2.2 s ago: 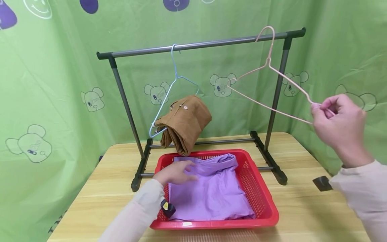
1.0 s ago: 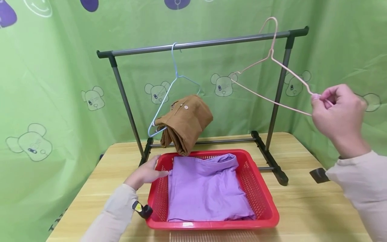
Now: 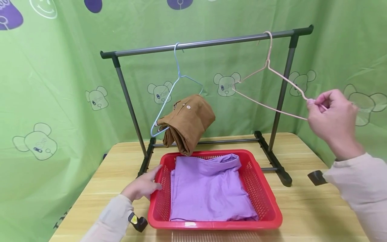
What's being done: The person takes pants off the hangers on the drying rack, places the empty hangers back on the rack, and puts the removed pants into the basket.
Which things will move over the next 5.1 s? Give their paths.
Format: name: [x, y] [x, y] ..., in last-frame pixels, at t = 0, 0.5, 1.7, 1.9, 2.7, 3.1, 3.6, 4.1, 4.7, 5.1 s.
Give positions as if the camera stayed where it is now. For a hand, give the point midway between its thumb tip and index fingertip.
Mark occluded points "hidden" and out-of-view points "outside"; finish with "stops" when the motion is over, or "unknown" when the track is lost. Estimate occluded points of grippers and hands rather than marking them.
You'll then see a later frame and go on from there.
left hand: [173, 175] [173, 175] [173, 175] [173, 175] [159, 142] [156, 115] [169, 109] [175, 111] [181, 113] [183, 112]
right hand: [320, 103] [317, 104] [311, 113] [313, 117] [291, 150] [273, 166] [267, 171] stops

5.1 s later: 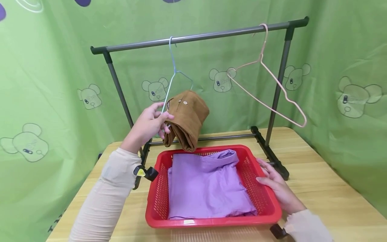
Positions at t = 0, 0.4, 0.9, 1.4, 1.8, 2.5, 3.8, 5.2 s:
left hand: [178, 108] [179, 108] [180, 108] [179, 108] [179, 109] [172, 107] [164, 106] [163, 105]

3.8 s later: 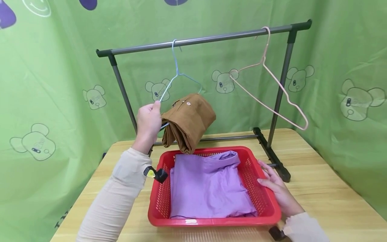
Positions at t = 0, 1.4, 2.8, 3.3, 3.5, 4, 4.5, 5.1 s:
light blue wire hanger: [178, 90] [179, 90] [181, 85] [180, 84] [180, 83] [177, 82] [178, 84] [179, 91]
left hand: [167, 108] [166, 107] [165, 105] [165, 105] [165, 105] [162, 105] [159, 109] [159, 113]

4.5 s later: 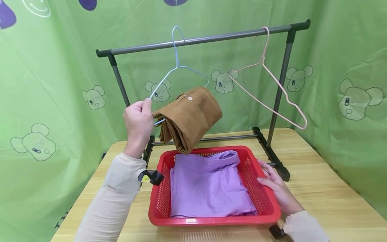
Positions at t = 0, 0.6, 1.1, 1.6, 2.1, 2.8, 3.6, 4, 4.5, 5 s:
light blue wire hanger: [178, 84] [179, 91] [181, 94] [181, 98] [181, 98] [186, 99] [184, 98] [184, 101] stops
folded brown pants: [189, 118] [189, 124] [191, 127] [190, 129] [191, 130] [195, 131] [196, 129] [198, 129] stops
left hand: [159, 109] [159, 113] [161, 116] [163, 120] [166, 120] [171, 120] [170, 121] [169, 122] [171, 124] [171, 126]
right hand: [267, 167] [265, 167] [269, 154] [260, 141] [235, 137] [215, 141] [214, 129] [216, 125] [218, 121] [218, 118]

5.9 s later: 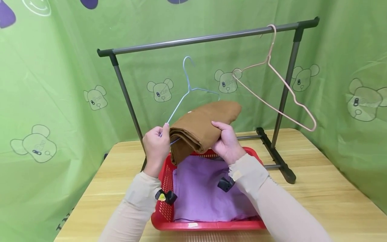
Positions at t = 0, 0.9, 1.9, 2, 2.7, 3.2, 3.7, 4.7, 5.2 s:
light blue wire hanger: [190, 107] [189, 107] [186, 110] [186, 110] [186, 111] [186, 111] [184, 113] [179, 114] [173, 112]
folded brown pants: [203, 128] [203, 123] [204, 121] [204, 121] [206, 119] [207, 117] [208, 115] [213, 117] [213, 120]
left hand: [177, 131] [175, 132] [171, 135] [171, 136] [170, 136] [170, 136] [169, 136] [167, 136] [164, 135]
right hand: [221, 119] [221, 116] [224, 114] [224, 114] [225, 113] [228, 111] [229, 109] [235, 108] [236, 111]

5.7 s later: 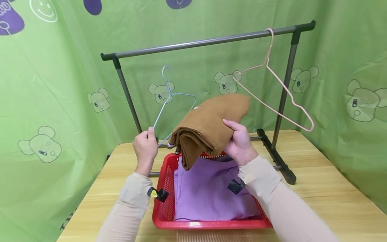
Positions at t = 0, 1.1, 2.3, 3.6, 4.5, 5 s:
light blue wire hanger: [171, 112] [166, 108] [161, 97] [158, 100] stops
folded brown pants: [209, 128] [196, 140] [186, 150] [189, 150] [182, 154] [182, 155]
left hand: [162, 134] [156, 132] [150, 125] [155, 118] [138, 124] [142, 143]
right hand: [230, 118] [218, 130] [207, 140] [210, 141] [204, 145] [205, 146]

